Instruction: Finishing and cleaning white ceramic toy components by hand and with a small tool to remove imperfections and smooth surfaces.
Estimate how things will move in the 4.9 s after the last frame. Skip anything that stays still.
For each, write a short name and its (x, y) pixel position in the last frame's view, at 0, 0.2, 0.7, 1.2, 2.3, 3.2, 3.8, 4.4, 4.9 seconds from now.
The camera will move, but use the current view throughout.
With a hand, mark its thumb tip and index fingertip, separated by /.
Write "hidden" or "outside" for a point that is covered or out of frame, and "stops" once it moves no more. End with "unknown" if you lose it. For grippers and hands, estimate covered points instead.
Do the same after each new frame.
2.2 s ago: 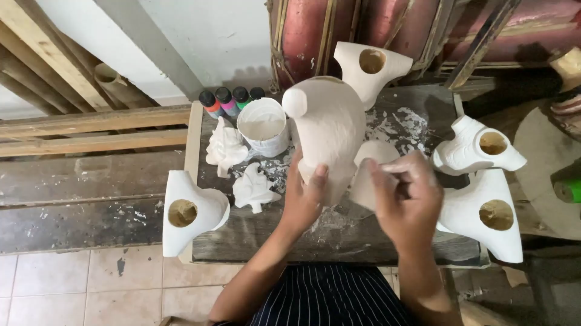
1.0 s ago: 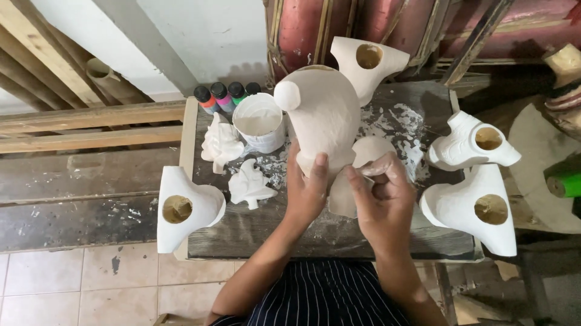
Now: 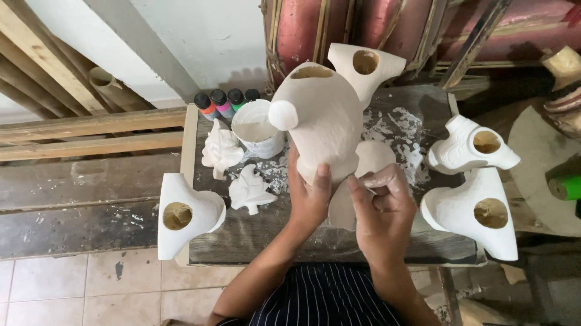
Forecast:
left hand: (326, 161)/(300, 120) (329, 160)/(307, 121) (330, 160)/(307, 117) (329, 159)/(312, 126) (329, 159)/(315, 123) (325, 160)/(309, 129) (320, 152)/(308, 116) (322, 152)/(315, 121) (327, 158)/(325, 124)
right hand: (352, 180)/(362, 188) (357, 176)/(364, 185) (361, 171)/(370, 181) (351, 173)/(361, 186) (356, 179)/(361, 186) (345, 181)/(355, 193) (358, 178)/(362, 183) (356, 179)/(365, 190) (364, 178)/(367, 192)

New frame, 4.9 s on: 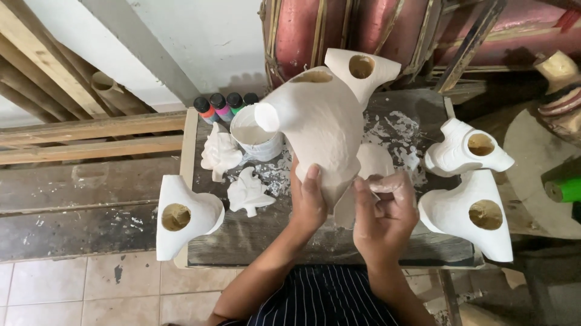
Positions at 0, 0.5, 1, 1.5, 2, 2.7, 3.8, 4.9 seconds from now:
white ceramic toy torso: (318, 127) (316, 126) (318, 126) (318, 124) (311, 130) (310, 129) (312, 116) (361, 117)
gray sandpaper piece: (346, 206) (340, 203) (337, 206) (332, 209) (343, 199) (334, 208) (348, 207) (348, 207)
left hand: (322, 159)/(321, 126) (315, 163)/(320, 129) (325, 160)/(307, 124) (322, 161)/(310, 125) (310, 158)/(315, 129) (316, 149)/(324, 139) (273, 143)/(326, 137) (296, 142)/(307, 137)
right hand: (359, 178)/(363, 193) (356, 179)/(367, 191) (351, 181)/(358, 192) (338, 184)/(346, 196) (358, 174)/(362, 184) (346, 182)/(351, 195) (337, 199)/(334, 178) (339, 153)/(383, 100)

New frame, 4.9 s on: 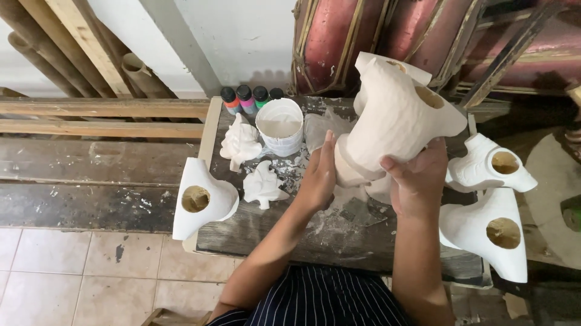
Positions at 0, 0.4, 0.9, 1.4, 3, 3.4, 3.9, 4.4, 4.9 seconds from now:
white ceramic toy torso: (392, 122) (385, 117) (406, 130) (460, 101) (455, 107) (450, 107) stops
left hand: (325, 139)/(332, 136) (324, 131)/(348, 150) (346, 129)/(355, 142) (377, 129)/(387, 143) (354, 152)/(365, 162) (327, 160)/(341, 184) (298, 167)/(329, 154) (333, 195)/(334, 162) (321, 194)/(331, 154)
right hand: (369, 153)/(419, 107) (437, 173)/(485, 95) (420, 174)/(433, 64) (474, 143)/(498, 47) (465, 111)/(492, 55) (471, 190)/(448, 172) (330, 191)/(329, 156) (334, 180)/(349, 132) (344, 181)/(349, 146)

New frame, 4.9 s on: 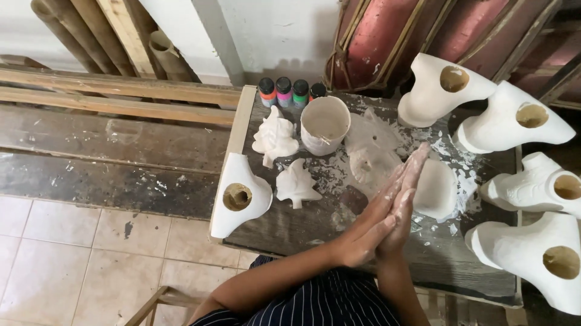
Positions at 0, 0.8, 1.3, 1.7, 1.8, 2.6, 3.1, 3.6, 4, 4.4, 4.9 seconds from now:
white ceramic toy torso: (241, 196) (241, 196) (241, 196) (241, 196) (241, 196) (241, 196) (245, 191) (261, 217) (328, 214) (377, 212) (393, 222)
left hand: (393, 214)/(402, 170) (367, 178)/(377, 151) (384, 187)/(398, 190) (388, 192)/(402, 193) (389, 192)/(402, 193) (372, 212)/(376, 203) (275, 207)/(219, 165) (249, 241)/(229, 185) (311, 242)/(292, 185) (386, 250)/(323, 178) (407, 256)/(395, 193)
right hand: (407, 197)/(409, 158) (377, 219)/(370, 189) (529, 256)/outside (506, 261)/(580, 265) (507, 259)/(577, 268) (535, 253)/outside (439, 225)/(462, 208) (353, 248)/(358, 201) (373, 230)/(373, 201) (408, 234)/(421, 194) (399, 245)/(432, 209)

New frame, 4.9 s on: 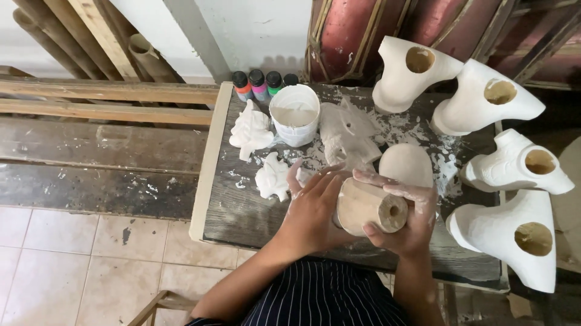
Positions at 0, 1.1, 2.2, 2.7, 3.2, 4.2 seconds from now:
gray sandpaper piece: (375, 209) (375, 209) (379, 210) (382, 219) (386, 222) (384, 231)
white ceramic toy torso: (356, 206) (285, 192) (328, 206) (329, 202) (331, 204) (335, 197)
left hand: (368, 238)/(353, 176) (265, 186)/(292, 171) (338, 226)/(342, 183) (333, 226)/(338, 172) (341, 229)/(343, 175) (347, 227)/(341, 165)
right hand: (353, 226)/(384, 188) (341, 210)/(334, 180) (361, 200)/(363, 197) (372, 206)/(369, 201) (378, 211)/(376, 206) (375, 213)/(374, 210)

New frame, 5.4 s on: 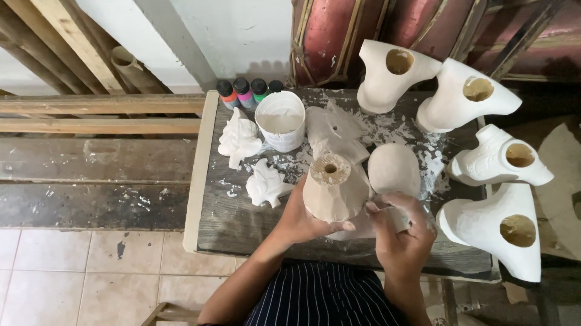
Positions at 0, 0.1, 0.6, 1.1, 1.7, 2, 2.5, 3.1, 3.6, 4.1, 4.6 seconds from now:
gray sandpaper piece: (390, 216) (384, 226) (385, 232) (390, 223) (384, 226) (388, 219) (384, 220) (380, 215) (397, 204) (393, 210) (384, 219)
left hand: (348, 229)/(335, 166) (346, 230)/(336, 167) (349, 234)/(338, 168) (350, 235)/(341, 168) (350, 227)/(339, 165) (352, 229)/(341, 164) (349, 227)/(336, 163) (354, 219)/(337, 162) (360, 229)/(343, 166) stops
right hand: (369, 209)/(378, 203) (370, 213)/(376, 208) (374, 217)/(376, 213) (374, 214)/(381, 208) (371, 215)/(373, 211) (374, 209)/(381, 203) (371, 208)/(374, 204) (369, 205)/(367, 204) (380, 196)/(378, 194) (379, 194)/(380, 195) (371, 208)/(370, 209)

